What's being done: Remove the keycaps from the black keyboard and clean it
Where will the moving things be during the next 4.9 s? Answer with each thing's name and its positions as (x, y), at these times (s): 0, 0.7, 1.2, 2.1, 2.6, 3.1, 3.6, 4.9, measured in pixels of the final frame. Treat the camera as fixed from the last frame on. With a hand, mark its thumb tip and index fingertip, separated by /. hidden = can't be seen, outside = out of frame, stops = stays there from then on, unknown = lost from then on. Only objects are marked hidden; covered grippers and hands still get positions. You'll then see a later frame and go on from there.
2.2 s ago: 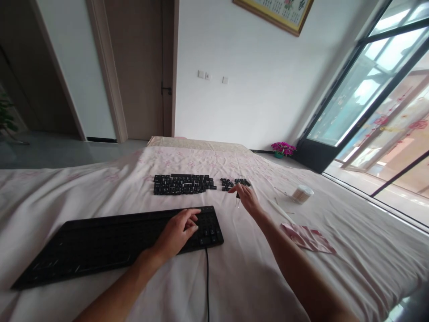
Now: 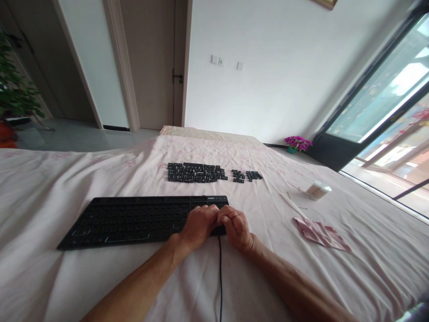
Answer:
black keyboard: (150, 220) (151, 221) (153, 221) (161, 216) (151, 220) stops
metal wire keycap puller: (228, 217) (224, 201) (243, 195) (254, 189) (260, 185) (236, 213) (232, 213) (234, 206)
black keycap: hidden (218, 201) (232, 193) (257, 180) hidden hidden hidden hidden
left hand: (224, 217)/(218, 222) (213, 212)/(216, 198) (214, 212)/(215, 196) (215, 211)/(220, 209) (215, 213)/(221, 210) (214, 219)/(222, 215) (216, 220)/(223, 216) (221, 215)/(226, 205)
right hand: (225, 216)/(222, 223) (224, 203)/(219, 204) (236, 194)/(234, 193) (259, 180)/(258, 179) (261, 175)/(251, 182) (235, 208)/(233, 209) (228, 215)/(225, 218) (236, 206)/(228, 207)

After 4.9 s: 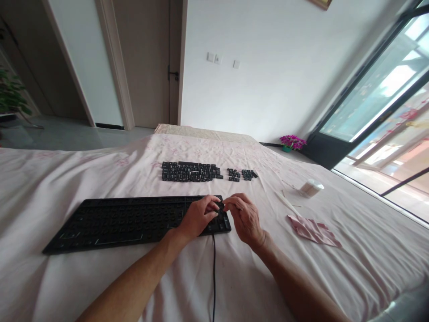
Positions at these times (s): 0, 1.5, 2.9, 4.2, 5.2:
black keyboard: (143, 221) (159, 214) (140, 222) (146, 218) (147, 219)
metal wire keycap puller: (228, 205) hidden (221, 221) (228, 227) (229, 226)
black keycap: (222, 206) (255, 178) hidden hidden hidden
left hand: (216, 214)/(221, 204) (216, 213)/(221, 212) (202, 213)/(208, 214) (216, 231)/(212, 224) (214, 225)/(206, 231)
right hand: (230, 205)/(222, 206) (258, 178)/(256, 177) (215, 211)/(218, 222) (211, 225)/(215, 235) (208, 224)/(210, 233)

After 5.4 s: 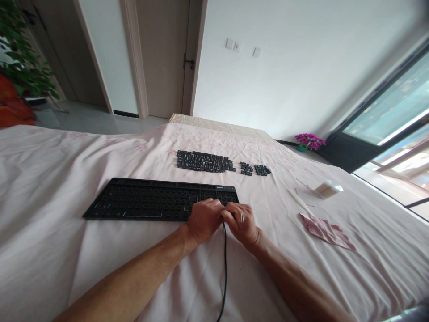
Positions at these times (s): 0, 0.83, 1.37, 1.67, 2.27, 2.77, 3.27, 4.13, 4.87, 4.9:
metal wire keycap puller: (241, 216) (248, 198) (247, 193) (270, 174) (271, 176) (271, 178) (249, 204) (253, 210) (252, 212) (253, 215)
wide black keycap: hidden (233, 199) (240, 193) (261, 179) stops
left hand: (227, 212)/(220, 217) (225, 214)/(227, 198) (222, 208)/(226, 192) (221, 208)/(230, 200) (222, 207)/(230, 204) (223, 209)/(230, 205) (225, 213)/(232, 209) (240, 217)/(235, 215) (233, 208)/(236, 201) (232, 208)/(236, 201)
right hand: (222, 210)/(224, 219) (243, 193)/(235, 200) (240, 197)/(243, 200) (266, 181)/(264, 180) (267, 177)/(265, 177) (272, 171)/(262, 178) (248, 205)/(243, 204) (242, 210)/(237, 217) (245, 206)/(236, 202) (246, 206)/(237, 202)

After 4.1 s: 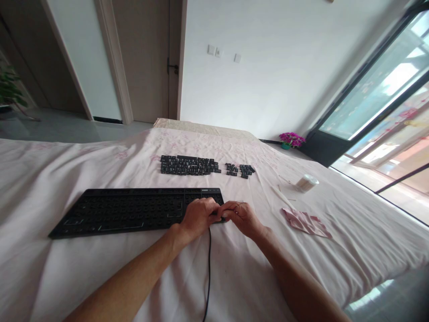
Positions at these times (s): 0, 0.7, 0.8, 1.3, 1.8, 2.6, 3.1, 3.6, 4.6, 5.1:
metal wire keycap puller: (234, 209) (231, 212) (231, 215) (224, 202) hidden hidden (238, 201) (230, 209) (232, 201) (230, 202)
black keycap: hidden hidden hidden (216, 204) (254, 177) (254, 174) hidden hidden hidden hidden
left hand: (223, 218)/(218, 217) (215, 209)/(218, 203) (214, 210)/(218, 202) (215, 208)/(214, 189) (213, 210)/(218, 197) (214, 209)/(220, 202) (213, 209)/(221, 205) (213, 210)/(221, 206) (229, 215)/(226, 212) (225, 213)/(226, 209)
right hand: (223, 211)/(219, 218) (224, 206)/(215, 204) (225, 206)/(216, 203) (219, 205)/(218, 206) (258, 178)/(256, 178) (256, 171)/(254, 174) (241, 195)/(236, 196) (232, 204)/(227, 207) (228, 206)/(224, 211) (232, 199)/(227, 204)

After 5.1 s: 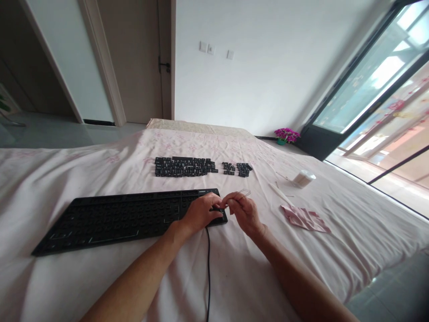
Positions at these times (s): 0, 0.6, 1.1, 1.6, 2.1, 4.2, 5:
black keyboard: (137, 216) (137, 217) (137, 217) (136, 217) (137, 219) (147, 213) (147, 213)
left hand: (223, 215)/(224, 210) (222, 218)/(227, 213) (224, 217)/(226, 216) (227, 207)/(225, 210) (216, 199)/(218, 192) (216, 196)/(218, 193) (207, 182)/(209, 176)
right hand: (229, 200)/(224, 206) (226, 209)/(223, 217) (229, 209)/(225, 217) (228, 204)/(224, 211) (228, 198)/(223, 197) unknown

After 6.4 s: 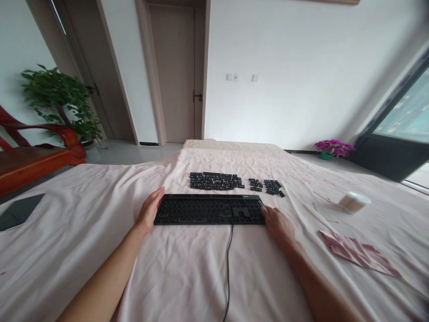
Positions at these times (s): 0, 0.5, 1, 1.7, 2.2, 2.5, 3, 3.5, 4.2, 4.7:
left hand: (161, 194)/(163, 188) (161, 194)/(162, 189) (163, 195)/(163, 190) (163, 195)/(164, 191) (165, 194)/(164, 189) (165, 193)/(164, 189) (166, 191)/(165, 187) (170, 189)/(169, 186) stops

